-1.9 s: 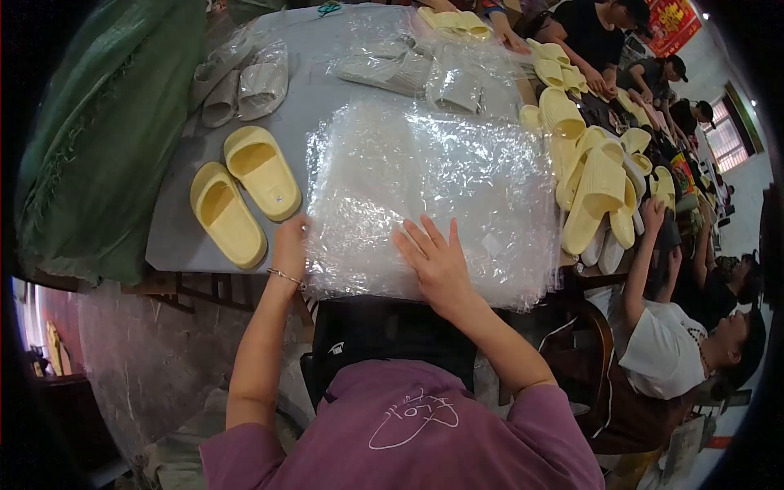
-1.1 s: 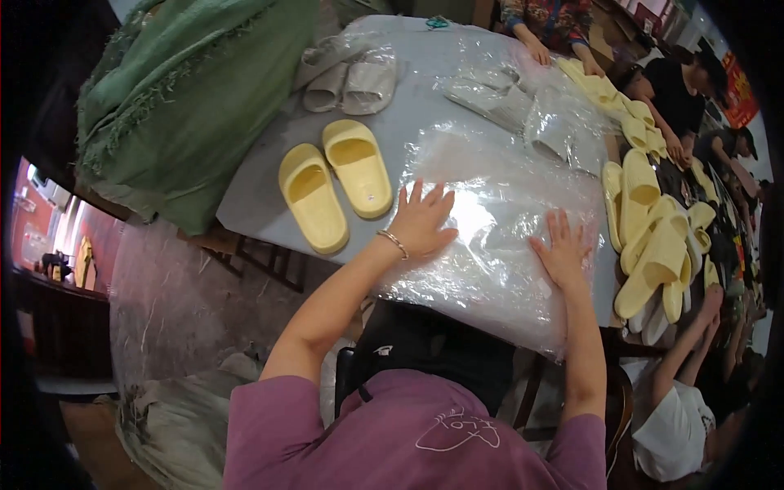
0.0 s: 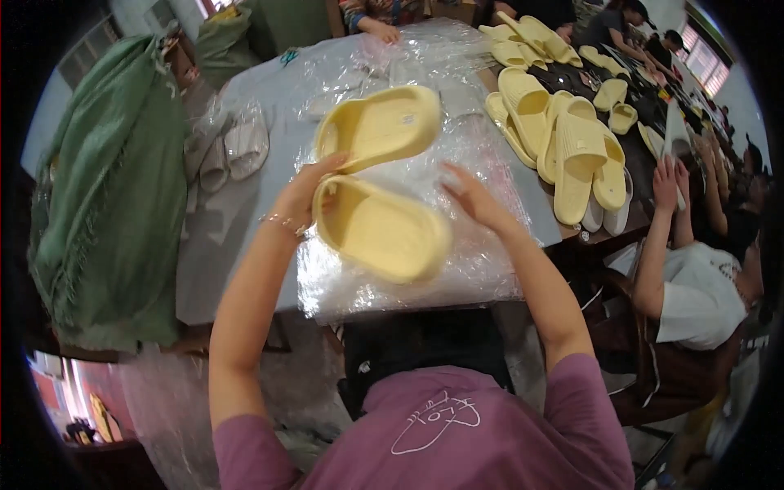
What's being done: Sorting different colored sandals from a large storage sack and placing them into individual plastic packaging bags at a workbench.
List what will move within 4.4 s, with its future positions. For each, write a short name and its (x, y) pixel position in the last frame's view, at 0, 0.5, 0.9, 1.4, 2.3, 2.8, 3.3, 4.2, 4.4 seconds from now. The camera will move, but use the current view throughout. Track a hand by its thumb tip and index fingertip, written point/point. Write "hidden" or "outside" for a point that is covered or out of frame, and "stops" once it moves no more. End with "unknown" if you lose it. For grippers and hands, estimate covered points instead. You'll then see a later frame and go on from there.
pair of yellow sandals: (380, 180) (415, 199) (410, 203) (408, 202) (400, 195) (454, 161) (607, 144) (588, 117) (588, 117)
pair of light gray sandals: (232, 153) (232, 153) (232, 153) (232, 153) (232, 153) (232, 153) (232, 153) (203, 172) (260, 134)
clear plastic bag: (234, 146) (234, 146) (234, 146) (234, 146) (234, 146) (234, 146) (234, 146) (203, 167) (261, 130)
left hand: (343, 157)/(349, 169) (405, 209)/(385, 169) (408, 219)/(400, 186) unknown
right hand: (432, 201)/(437, 173) (463, 190)/(459, 175) (448, 169)/(447, 164) (450, 168)/(450, 168) (545, 217)/(551, 211) (439, 177)/(437, 169) (594, 148)/(598, 146) (524, 228)/(524, 187) (452, 313)/(426, 260)

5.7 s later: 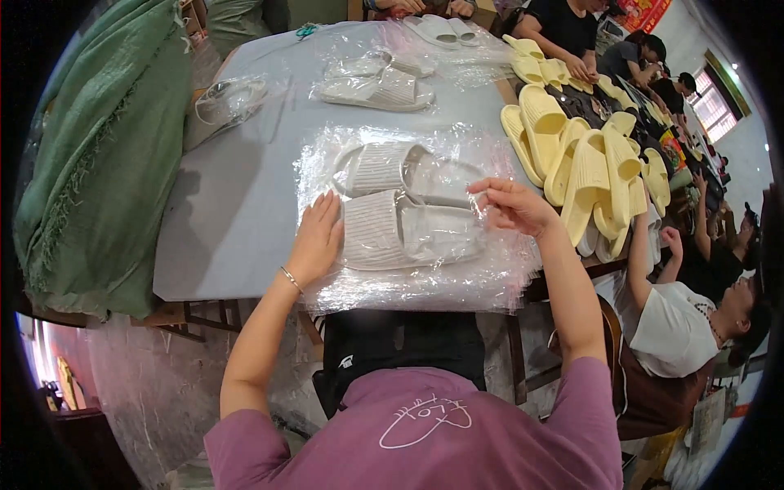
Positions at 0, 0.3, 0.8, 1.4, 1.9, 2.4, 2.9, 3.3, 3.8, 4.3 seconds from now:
pair of light gray sandals: (407, 205) (402, 203) (414, 201) (416, 221) (534, 191) (371, 215) (484, 188) (425, 210) (434, 211) (428, 214)
clear plastic bag: (410, 205) (406, 207) (412, 205) (406, 219) (399, 207) (438, 179) (403, 223) (415, 215) stops
left hand: (339, 223)/(334, 196) (341, 220)/(336, 191) (338, 221)/(328, 192) (333, 191)/(330, 202) (303, 190)/(299, 194) (352, 262)/(353, 224) (358, 231)/(344, 193) (345, 184)/(343, 155) (414, 211)/(414, 164) (423, 219)/(424, 179)
right hand: (485, 192)/(472, 193) (415, 207)/(413, 170) (415, 199)/(413, 188) (437, 212)/(436, 188) (551, 192)/(551, 182) (416, 212)/(417, 195) (496, 175)/(504, 172) (432, 210)/(436, 198) (491, 201)/(492, 197) (481, 205)/(482, 203)

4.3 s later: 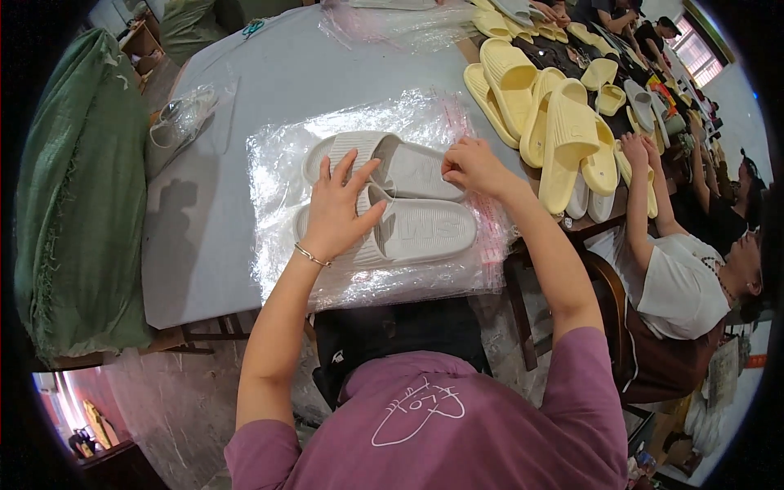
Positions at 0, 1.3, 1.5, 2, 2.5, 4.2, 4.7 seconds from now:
pair of light gray sandals: (387, 200) (393, 200) (388, 203) (562, 107) (602, 118) (618, 137) (618, 137)
pair of light gray sandals: (179, 125) (179, 125) (179, 125) (179, 125) (179, 125) (369, 173) (365, 178)
clear plastic bag: (185, 122) (185, 122) (185, 122) (185, 122) (185, 122) (379, 175) (367, 178)
left hand: (381, 207)/(375, 164) (303, 229)/(290, 193) (296, 248)/(285, 216) (294, 252)/(278, 219) (310, 242)/(296, 211) (320, 212)/(313, 194) (287, 171)/(282, 182)
right hand: (447, 179)/(449, 176) (460, 201)/(468, 184) (372, 201)/(373, 182) (590, 103)/(597, 95) (627, 118)/(628, 123) (501, 193)/(501, 184) (404, 185)/(394, 152)

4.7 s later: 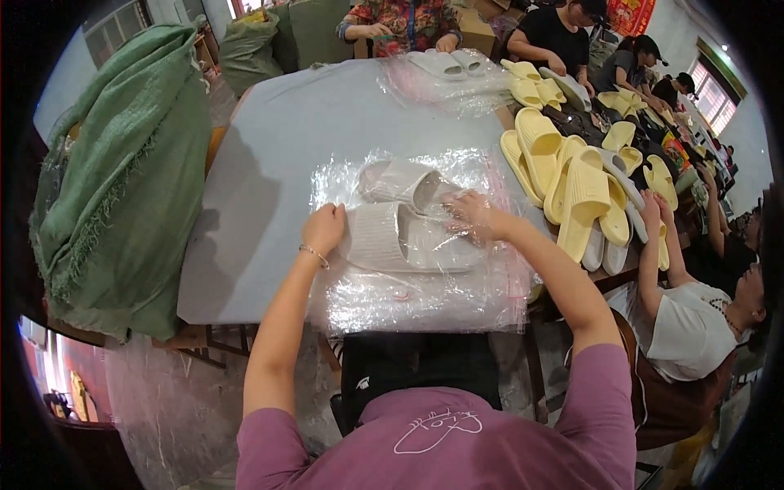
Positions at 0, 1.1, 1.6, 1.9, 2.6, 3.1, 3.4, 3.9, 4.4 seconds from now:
pair of light gray sandals: (410, 220) (397, 226) (477, 220) (470, 219) (410, 254) stops
clear plastic bag: (410, 223) (391, 272) (401, 243) (397, 242) (415, 243) stops
left hand: (339, 208)/(332, 218) (366, 279)/(360, 244) (381, 288)/(367, 247) (353, 205)/(338, 180) (347, 290)/(343, 262) (357, 243)/(350, 209) (413, 243)/(408, 204) (407, 245)/(406, 203) (405, 244)/(404, 204)
right hand: (441, 231)/(434, 202) (446, 223)/(441, 208) (472, 212)/(482, 209) (472, 216)/(483, 211) (413, 248)/(412, 238) (481, 230)/(480, 224) (470, 230)/(470, 225) stops

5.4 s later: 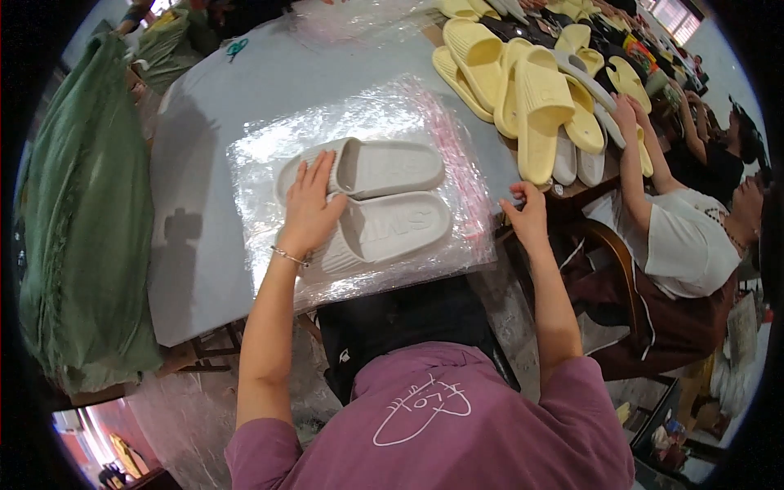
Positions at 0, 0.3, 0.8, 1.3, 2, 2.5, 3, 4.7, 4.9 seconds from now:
pair of light gray sandals: (365, 200) (365, 200) (379, 130) (390, 147) (384, 145) (357, 152) stops
large green woven sack: (86, 214) (86, 214) (86, 214) (86, 214) (86, 214) (86, 214) (87, 201) (96, 249) (66, 244)
bagged pair of yellow sandals: hidden hidden hidden hidden hidden hidden hidden (157, 135) (125, 142)
left hand: (341, 197)/(330, 153) (302, 203)/(282, 169) (276, 251)/(259, 227) (279, 246)/(258, 223) (278, 235)/(257, 214) (91, 411)/(78, 380) unknown
right hand: (502, 201)/(511, 195) (461, 174)/(463, 169) (384, 126)/(381, 118) (395, 135)/(397, 123) (381, 139)/(390, 129) (245, 198)/(218, 180) unknown

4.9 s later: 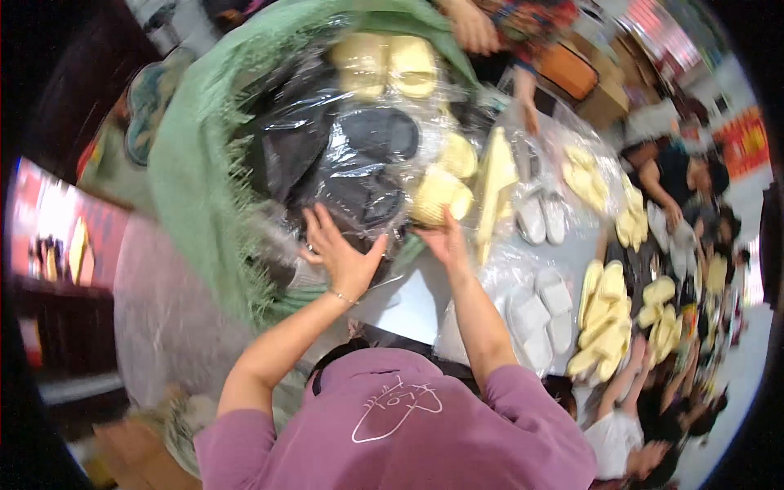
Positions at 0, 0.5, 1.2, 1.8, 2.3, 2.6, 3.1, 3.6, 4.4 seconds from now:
large green woven sack: (288, 159) (309, 142) (293, 147) (295, 142) (363, 129) (363, 129) (303, 145) (279, 129) (297, 133)
bagged pair of yellow sandals: hidden hidden hidden (310, 165) (487, 148) (487, 178) stops
bagged pair of yellow sandals: (443, 181) (508, 190) (563, 248) stops
bagged pair of black sandals: hidden hidden (366, 179) (406, 185) (534, 199) (529, 218) (545, 225) stops
bagged pair of light gray sandals: hidden (294, 245) (294, 245) (294, 245) hidden hidden hidden (327, 213) (414, 151)
left hand: (381, 237)/(312, 207) (473, 231)/(446, 182) (217, 127)/(196, 131) (323, 107)/(315, 118) (511, 123)/(506, 122) (512, 190)/(509, 160) (266, 175)/(269, 148) (212, 210)/(211, 212) (299, 232)/(280, 178)
right hand: (448, 205)/(431, 197) (506, 219)/(490, 204) (427, 222)/(442, 188) (398, 202)/(409, 196) (526, 230)/(536, 228) (527, 251)/(535, 251) (410, 219)/(423, 193) (355, 215)/(354, 193) (461, 169)/(461, 160)

